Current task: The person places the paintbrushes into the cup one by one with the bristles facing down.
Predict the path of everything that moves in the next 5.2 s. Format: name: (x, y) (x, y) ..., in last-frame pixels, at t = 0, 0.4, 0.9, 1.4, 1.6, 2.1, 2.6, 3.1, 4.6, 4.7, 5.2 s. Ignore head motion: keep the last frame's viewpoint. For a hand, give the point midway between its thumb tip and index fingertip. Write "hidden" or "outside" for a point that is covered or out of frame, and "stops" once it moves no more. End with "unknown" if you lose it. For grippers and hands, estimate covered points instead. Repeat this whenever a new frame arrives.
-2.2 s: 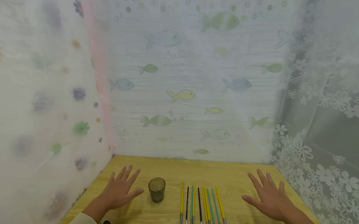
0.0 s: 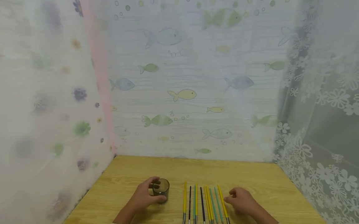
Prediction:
small smoky glass cup: (161, 190) (163, 189) (164, 188) (163, 184) stops
thick yellow paintbrush: (224, 207) (224, 207) (223, 206) (221, 203) (221, 202) (220, 199) (216, 186) (213, 170) (186, 163) (183, 166) (179, 170)
right hand: (224, 196) (222, 198) (222, 201) (217, 196) (217, 194) (216, 187) (214, 175) (211, 160) (187, 159) (185, 160) (179, 165)

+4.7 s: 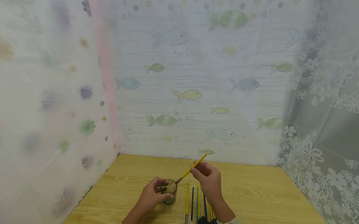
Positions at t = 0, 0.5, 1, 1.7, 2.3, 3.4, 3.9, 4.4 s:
thick yellow paintbrush: (188, 172) (184, 176) (181, 179) stops
right hand: (191, 165) (184, 171) (180, 175) (179, 177) (183, 175) (198, 176) (207, 181) (216, 186)

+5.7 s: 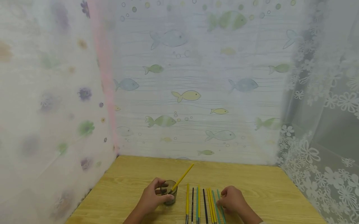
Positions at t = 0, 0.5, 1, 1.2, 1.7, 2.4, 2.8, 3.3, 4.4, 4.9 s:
thin teal paintbrush: (222, 209) (222, 209) (221, 209) (222, 209) (223, 202) (217, 189) (213, 180) (211, 176) (203, 169) (199, 170)
right hand: (217, 200) (217, 201) (219, 201) (219, 199) (218, 190) (215, 175) (212, 167) (210, 165) (206, 161) (201, 163)

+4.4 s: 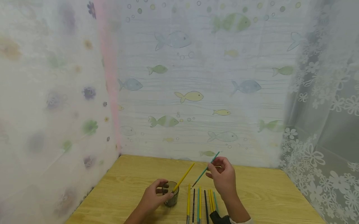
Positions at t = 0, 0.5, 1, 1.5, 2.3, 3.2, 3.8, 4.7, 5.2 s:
small smoky glass cup: (171, 193) (171, 195) (172, 197) (172, 197) (170, 193) (173, 200) (173, 200) (171, 194) (171, 193)
thin teal paintbrush: (205, 170) (200, 171) (192, 176) (186, 181) (181, 182) (183, 192) (183, 191) (182, 188) (182, 188)
right hand: (209, 162) (203, 164) (196, 170) (188, 176) (184, 176) (185, 186) (185, 187) (195, 179) (204, 179)

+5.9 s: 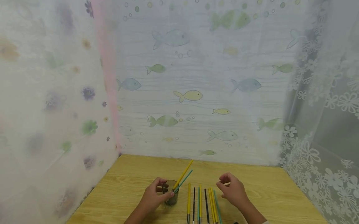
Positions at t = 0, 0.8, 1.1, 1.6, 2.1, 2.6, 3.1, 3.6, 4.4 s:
thin teal paintbrush: (218, 208) (218, 208) (218, 208) (218, 209) (219, 209) (219, 209) (221, 209) (222, 207) (224, 194)
right hand: (216, 181) (220, 198) (218, 199) (216, 201) (216, 203) (218, 205) (220, 203) (218, 198) (220, 181)

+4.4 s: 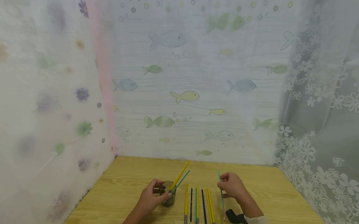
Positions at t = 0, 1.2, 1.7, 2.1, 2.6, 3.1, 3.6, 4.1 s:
thin teal paintbrush: (222, 194) (213, 169) (206, 168) (197, 165) (187, 169) (180, 175) (177, 179) (177, 180)
right hand: (217, 181) (214, 160) (209, 160) (201, 159) (191, 164) (181, 171) (179, 174) (178, 176)

